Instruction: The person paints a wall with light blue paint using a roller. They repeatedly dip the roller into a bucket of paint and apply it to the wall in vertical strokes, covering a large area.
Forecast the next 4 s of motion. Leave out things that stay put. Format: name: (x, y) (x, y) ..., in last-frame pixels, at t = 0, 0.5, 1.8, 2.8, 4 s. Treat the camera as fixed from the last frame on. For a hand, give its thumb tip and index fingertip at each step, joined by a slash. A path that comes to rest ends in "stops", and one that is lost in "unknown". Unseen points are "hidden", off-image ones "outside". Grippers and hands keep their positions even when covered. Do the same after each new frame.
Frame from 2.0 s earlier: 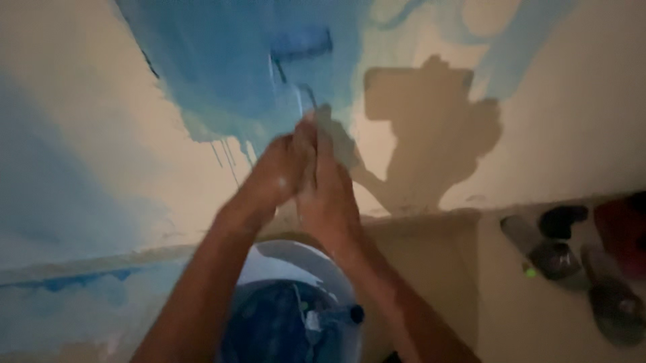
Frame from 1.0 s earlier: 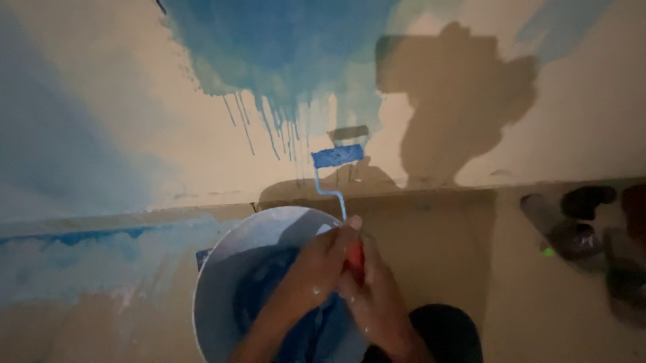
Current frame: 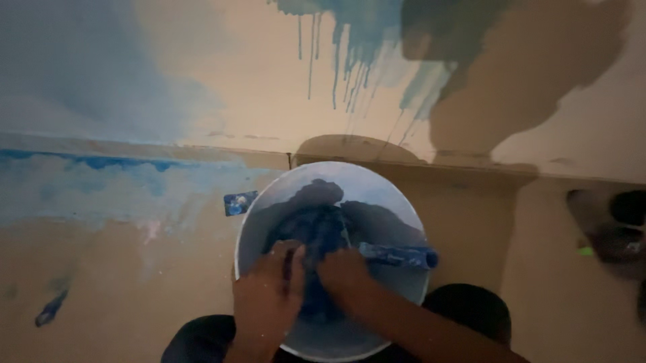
left hand: (299, 251)/(296, 249) (290, 253)/(294, 247) (259, 256)/(262, 246) (262, 248)/(265, 243) (399, 288)/(386, 266)
right hand: (329, 284)/(334, 280) (341, 292)/(342, 291) (322, 264)/(328, 255) (316, 257)/(310, 252) (419, 274)/(387, 274)

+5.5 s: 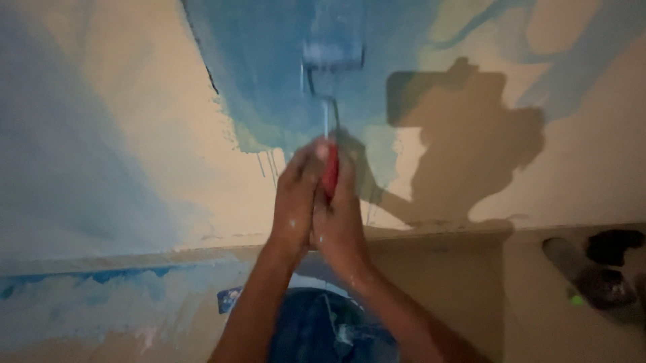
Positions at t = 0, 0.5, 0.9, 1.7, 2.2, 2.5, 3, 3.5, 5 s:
small paint roller with red handle: (325, 107) (329, 92) (326, 85) (326, 112) (325, 92) (326, 136) (312, 174) (330, 218) (313, 196)
left hand: (318, 152)/(326, 144) (323, 142)/(335, 133) (321, 134)/(336, 129) (320, 153)/(334, 146) (317, 135)/(336, 140) (318, 168)/(338, 162) (305, 210)/(328, 213) (327, 242)/(341, 251) (306, 226)/(325, 237)
right hand: (314, 183)/(329, 154) (324, 176)/(341, 135) (322, 170)/(336, 129) (320, 183)/(332, 139) (325, 170)/(326, 133) (322, 196)/(325, 157) (317, 237)/(321, 195) (332, 253)/(328, 250) (310, 246)/(318, 213)

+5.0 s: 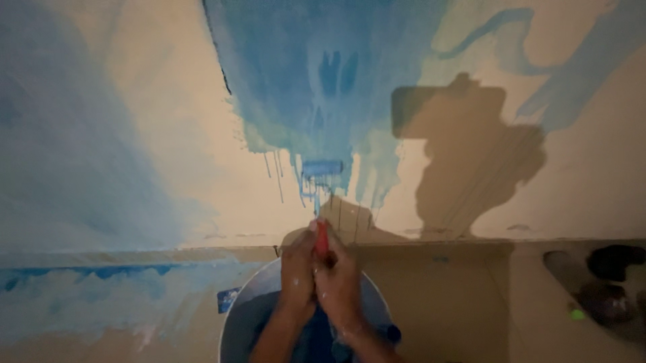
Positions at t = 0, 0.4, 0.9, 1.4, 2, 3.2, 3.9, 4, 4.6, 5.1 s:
small paint roller with red handle: (316, 200) (291, 199) (310, 180) (319, 149) (307, 164) (284, 201) (272, 206) (265, 180) (274, 187) (303, 207)
left hand: (308, 229)/(326, 241) (285, 229)/(304, 238) (301, 223)/(322, 227) (310, 190)/(330, 209) (302, 210)/(310, 201) (282, 229)/(292, 227) (269, 229)/(278, 234) (262, 215)/(271, 216) (272, 215)/(280, 213) (293, 227)/(307, 228)
right hand: (311, 248)/(320, 217) (292, 247)/(301, 219) (309, 240)/(317, 210) (318, 212)/(322, 189) (302, 221)/(310, 199) (284, 239)/(282, 231) (270, 239)/(273, 233) (265, 221)/(265, 215) (275, 226)/(276, 222) (296, 243)/(301, 224)

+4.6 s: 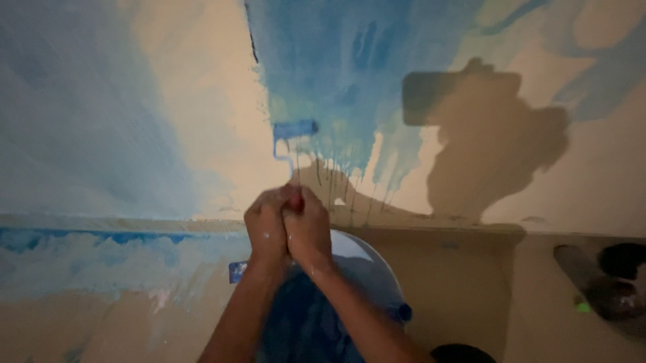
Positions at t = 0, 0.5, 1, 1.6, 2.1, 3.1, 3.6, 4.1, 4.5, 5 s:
small paint roller with red handle: (290, 163) (317, 185) (330, 161) (334, 27) (327, 95) outside (287, 109) outside (399, 92) (428, 125)
left hand: (287, 191)/(294, 190) (307, 204)/(320, 206) (322, 188)/(330, 190) (334, 68)/(333, 95) (328, 130)/(331, 133) outside (289, 140)/(289, 142) (387, 26)/(379, 34) (405, 131)/(400, 129) (435, 157)/(423, 159)
right hand: (289, 202)/(289, 199) (309, 220)/(314, 202) (324, 203)/(326, 188) (326, 95)/(325, 86) (322, 145)/(321, 137) outside (290, 140)/(277, 141) (383, 25)/(361, 49) (387, 140)/(382, 131) (413, 163)/(411, 157)

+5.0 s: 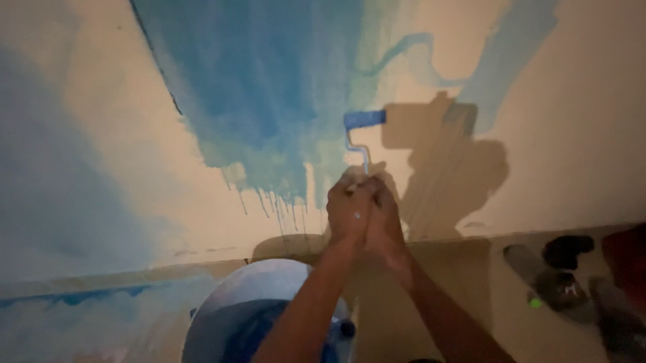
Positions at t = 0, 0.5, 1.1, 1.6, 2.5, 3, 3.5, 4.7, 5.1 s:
small paint roller with red handle: (363, 151) (342, 67) (350, 45) (355, 79) (360, 93) (365, 48) (361, 43) outside (360, 30)
left hand: (372, 179)/(366, 182) (349, 108)/(350, 119) (361, 84)/(359, 99) (366, 115)/(369, 121) (362, 124)/(365, 129) (375, 89)/(373, 109) (362, 74)/(370, 91) (370, 36)/(374, 62) (377, 63)/(379, 86)
right hand: (355, 187)/(355, 181) (342, 110)/(346, 104) (352, 92)/(348, 104) (353, 109)/(355, 115) (356, 125)/(351, 118) (363, 94)/(352, 106) (357, 79)/(348, 79) (358, 47)/(340, 73) (360, 56)/(341, 76)

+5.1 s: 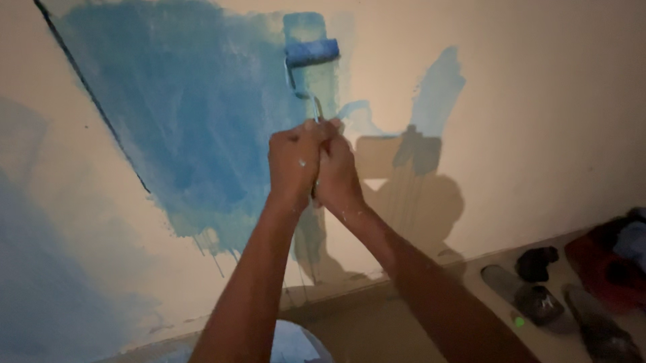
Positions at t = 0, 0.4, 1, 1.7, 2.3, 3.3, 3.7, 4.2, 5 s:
small paint roller with red handle: (309, 99) (312, 111) (318, 115) (324, 211) (324, 259) (323, 272) (320, 253) (318, 245) (315, 237)
left hand: (328, 124)/(333, 141) (314, 139)/(325, 150) (330, 146)/(331, 159) (333, 237)/(336, 252) (335, 280)/(337, 298) (331, 291)/(336, 309) (329, 274)/(334, 287) (326, 266)/(330, 286) (322, 261)/(327, 277)
right hand: (312, 120)/(299, 136) (312, 143)/(306, 148) (321, 152)/(313, 158) (326, 245)/(321, 242) (326, 280)/(320, 281) (326, 299)/(320, 300) (327, 273)/(323, 264) (326, 269)/(320, 255) (321, 270)/(315, 256)

